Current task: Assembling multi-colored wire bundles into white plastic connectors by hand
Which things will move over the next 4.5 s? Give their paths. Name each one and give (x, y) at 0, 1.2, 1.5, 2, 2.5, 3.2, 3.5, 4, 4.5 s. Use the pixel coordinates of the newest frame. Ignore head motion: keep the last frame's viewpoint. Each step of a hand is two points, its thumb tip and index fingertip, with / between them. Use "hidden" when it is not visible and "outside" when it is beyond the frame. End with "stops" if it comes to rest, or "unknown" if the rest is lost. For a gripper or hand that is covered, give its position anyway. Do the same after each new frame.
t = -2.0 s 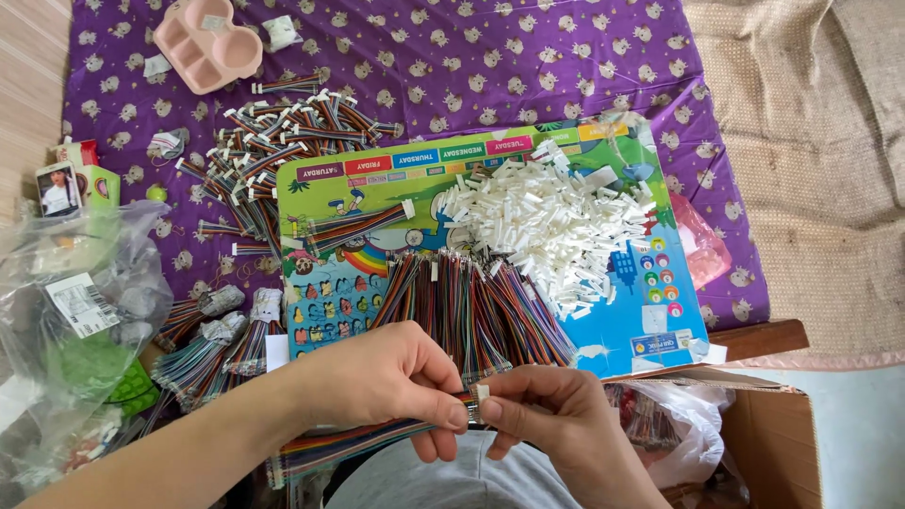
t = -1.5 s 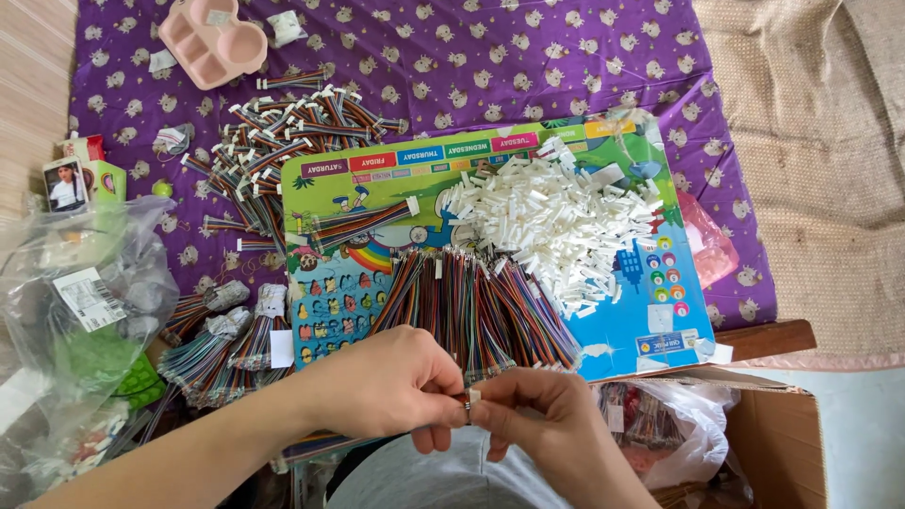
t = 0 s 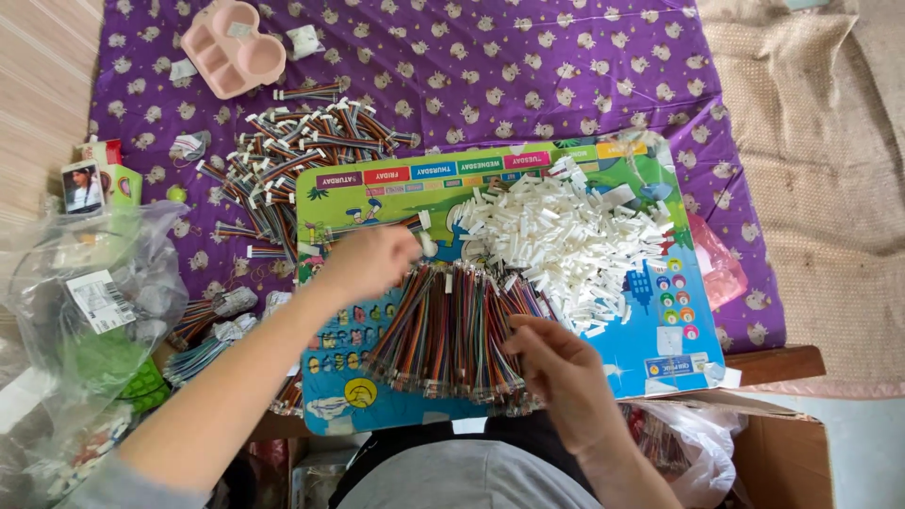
white plastic connector: (427, 245) (391, 259) stops
multi-colored wire bundle: hidden (463, 368) (450, 402) (451, 353) (436, 346) (461, 428) (453, 423) (453, 417) (441, 409)
left hand: (413, 250)/(404, 271) (479, 370)/(497, 380) (446, 370)/(479, 401) (470, 418)/(486, 404) (479, 386)/(495, 385) (513, 390)/(483, 411) (512, 387)/(489, 405) (500, 377)/(489, 400) (490, 367)/(494, 377)
right hand: (521, 338)/(509, 326) (479, 429)/(495, 447) (506, 452)/(512, 459) (466, 429)/(487, 466) (478, 436)/(516, 455) (522, 344)/(483, 352) (498, 343)/(485, 352) (508, 327)/(491, 357) (522, 316)/(496, 364)

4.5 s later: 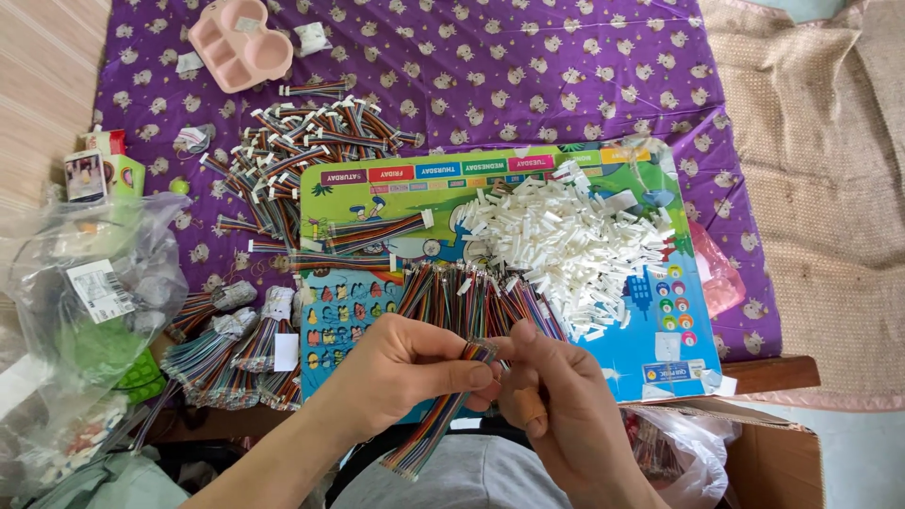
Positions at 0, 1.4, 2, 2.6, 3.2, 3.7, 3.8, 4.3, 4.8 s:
multi-colored wire bundle: (441, 414) (446, 421) (478, 360) (476, 397) (477, 409) (390, 424) (391, 425) (392, 427) (461, 406)
white plastic connector: hidden hidden hidden (496, 373) (480, 394) (497, 403) (499, 403) (496, 405) (479, 407)
left hand: (492, 374)/(494, 384) (492, 385)/(495, 395) (495, 369)/(504, 376) (479, 405)/(490, 413) (479, 420)/(483, 432) (475, 418)/(474, 431) (476, 418)/(473, 433) (476, 422)/(463, 435) (467, 418)/(449, 435)
right hand: (524, 324)/(497, 371) (510, 344)/(518, 392) (503, 343)/(487, 351) (493, 386)/(475, 353) (485, 412)/(466, 400) (501, 409)/(489, 396) (501, 413)/(489, 400) (498, 414)/(488, 408) (475, 417)/(474, 421)

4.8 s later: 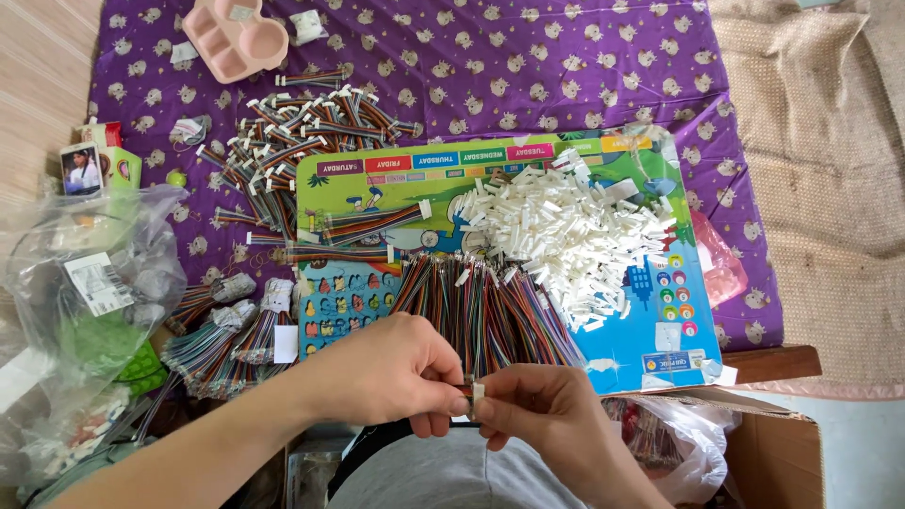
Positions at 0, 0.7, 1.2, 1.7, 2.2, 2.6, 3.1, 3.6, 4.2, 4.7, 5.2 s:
multi-colored wire bundle: (460, 397) (458, 377) (362, 208) stops
white plastic connector: (478, 397) (485, 376) (414, 196) stops
multi-colored wire bundle: hidden hidden hidden hidden hidden hidden hidden hidden (423, 294) (493, 330) (556, 359)
handful of white plastic connectors: hidden hidden hidden hidden (563, 192) (617, 217) (607, 260) (612, 251) (593, 289) (553, 430) (611, 457)
large pile of multi-colored wires: (478, 314) (478, 314) (478, 314) (478, 314) (481, 306) (498, 318) (537, 322) (524, 279) stops
left hand: (464, 409)/(447, 426) (478, 381)/(441, 404) (431, 293)/(431, 306) (389, 250)/(393, 248) (446, 346)/(390, 300) (422, 331)/(395, 311) (511, 378)/(476, 311) (371, 329)/(371, 312) (401, 326)/(400, 334) (472, 343)/(477, 339) (517, 364)/(531, 345)
right hand: (473, 408)/(473, 412) (482, 385)/(477, 383) (525, 304)/(508, 316) (526, 214)/(536, 202) (550, 196)/(557, 223) (637, 173)/(623, 193) (626, 241)/(623, 229) (618, 232)/(620, 229) (586, 240)/(570, 233) (517, 382)/(486, 401) (567, 409)/(557, 422)

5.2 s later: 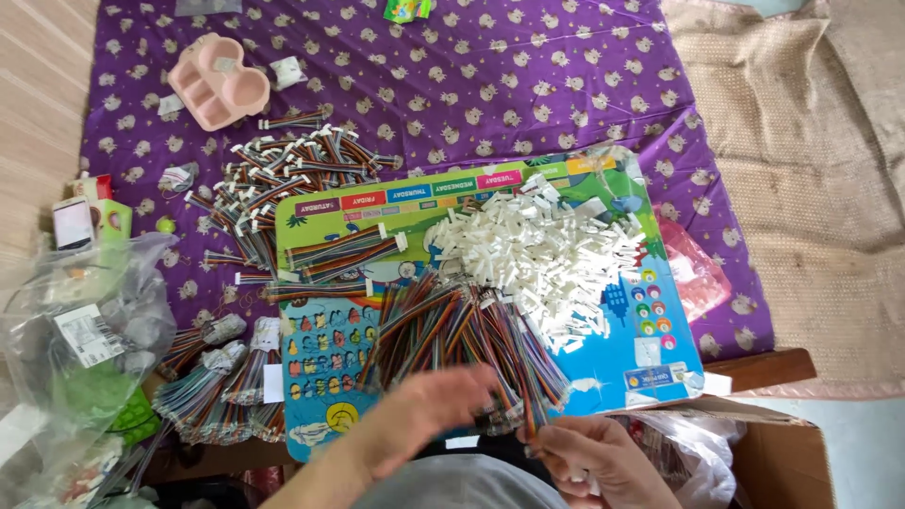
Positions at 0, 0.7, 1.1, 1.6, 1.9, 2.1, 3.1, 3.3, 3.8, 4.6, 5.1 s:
multi-colored wire bundle: (525, 382) (474, 352) (453, 423) (449, 426) (439, 427) (439, 434) (478, 387) (486, 373) (492, 366) (412, 409) (411, 413)
handful of white plastic connectors: (583, 478) hidden hidden hidden hidden (544, 418) (528, 364) (532, 364) (545, 396) (561, 379) (566, 385)
left hand: (479, 391)/(497, 369) (468, 317)/(490, 336) (519, 365)/(505, 392) (501, 383)/(508, 393) (493, 381)/(506, 386) (493, 389)/(503, 400) (498, 392)/(511, 388) (495, 382)/(509, 384) (499, 368)/(506, 386) (495, 404)/(485, 424) (496, 412)/(481, 431)
right hand: (537, 431)/(529, 446) (496, 436)/(501, 458) (528, 338)/(500, 340) (508, 343)/(491, 358) (497, 345)/(479, 360) (502, 350)/(483, 371) (517, 343)/(505, 311) (516, 328)/(504, 307) (501, 375)/(491, 354) (517, 398)/(505, 381) (521, 404)/(508, 384)

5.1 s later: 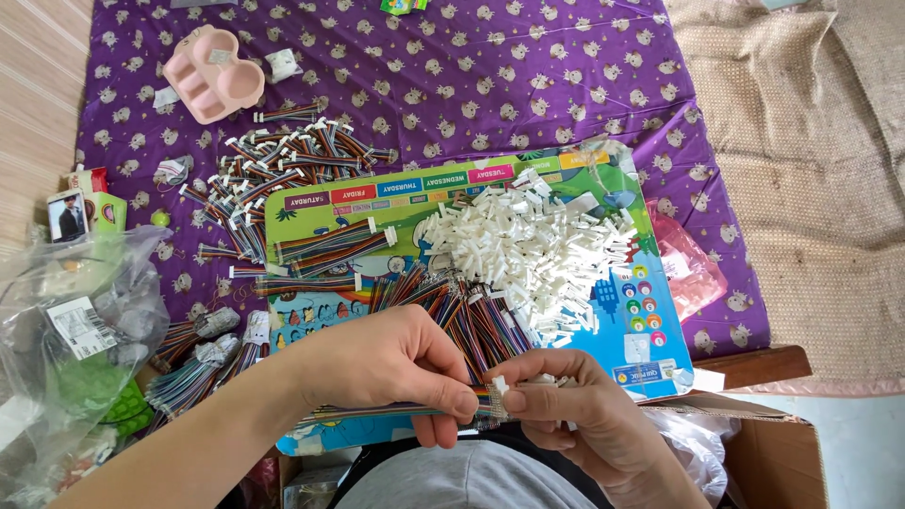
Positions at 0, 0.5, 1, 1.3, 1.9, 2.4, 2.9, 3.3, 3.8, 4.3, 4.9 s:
multi-colored wire bundle: (393, 410) (392, 412) (386, 415) (464, 399) (438, 399) (368, 431) (395, 427) (383, 403) (439, 390) (458, 381) (409, 382)
white plastic connector: (499, 390) (498, 394) (495, 390) (489, 389) (468, 390) (467, 399) (473, 396) (469, 384) (475, 381) (490, 381) (447, 376)
handful of white plastic connectors: (552, 383) (550, 388) (544, 384) (544, 384) (518, 384) (513, 395) (521, 393) (521, 378) (524, 380) (533, 383) (492, 384)
left hand: (476, 411)/(462, 429) (476, 409)/(464, 426) (473, 413)/(455, 428) (469, 409)/(456, 428) (444, 417)/(431, 429) (449, 419)/(427, 438) (453, 403)/(420, 435) (443, 365)/(426, 393) (444, 402)/(428, 420) (470, 386)/(451, 416) (434, 401)/(402, 418)
right hand: (506, 402)/(494, 382) (505, 405)/(491, 388) (499, 399)/(492, 385) (491, 400)/(489, 388) (471, 402)/(476, 389) (459, 410)/(470, 405) (469, 405)/(479, 406) (466, 392)/(470, 386) (472, 391)/(479, 382) (485, 395)/(502, 391) (443, 388)/(455, 385)

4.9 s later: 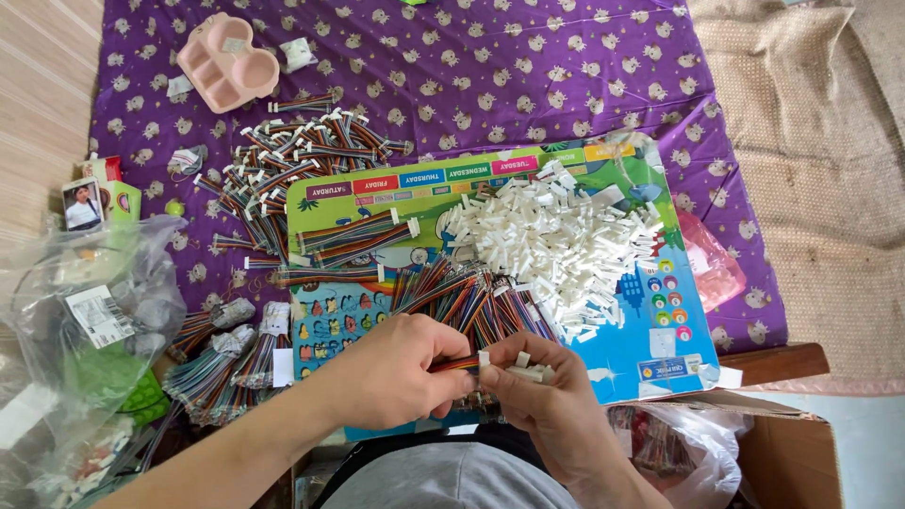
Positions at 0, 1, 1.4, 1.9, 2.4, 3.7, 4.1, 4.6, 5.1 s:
multi-colored wire bundle: (452, 365) (356, 241) stops
white plastic connector: (484, 361) (406, 226) stops
handful of white plastic connectors: (530, 369) (529, 383) (511, 391) (566, 425) (572, 423) hidden hidden (574, 357) (569, 397)
multi-colored wire bundle: hidden (446, 297) (460, 349) (506, 342) (516, 292) (493, 404) (484, 407) (466, 391) (465, 416)
left hand: (476, 384)/(445, 400) (439, 292)/(436, 299) (484, 306)/(481, 301) (444, 312)/(453, 299) (529, 343)/(513, 360) (555, 346)/(543, 371) (543, 349)/(550, 355) (521, 343)/(529, 361) (529, 384)/(531, 402)
right hand: (481, 372)/(492, 369) (499, 338)/(478, 333) (470, 350)/(475, 369) (520, 390)/(532, 421) (524, 372)/(552, 408) (539, 304)/(537, 336) (539, 314)/(554, 357) (565, 317)/(508, 300) (530, 367)/(523, 357)

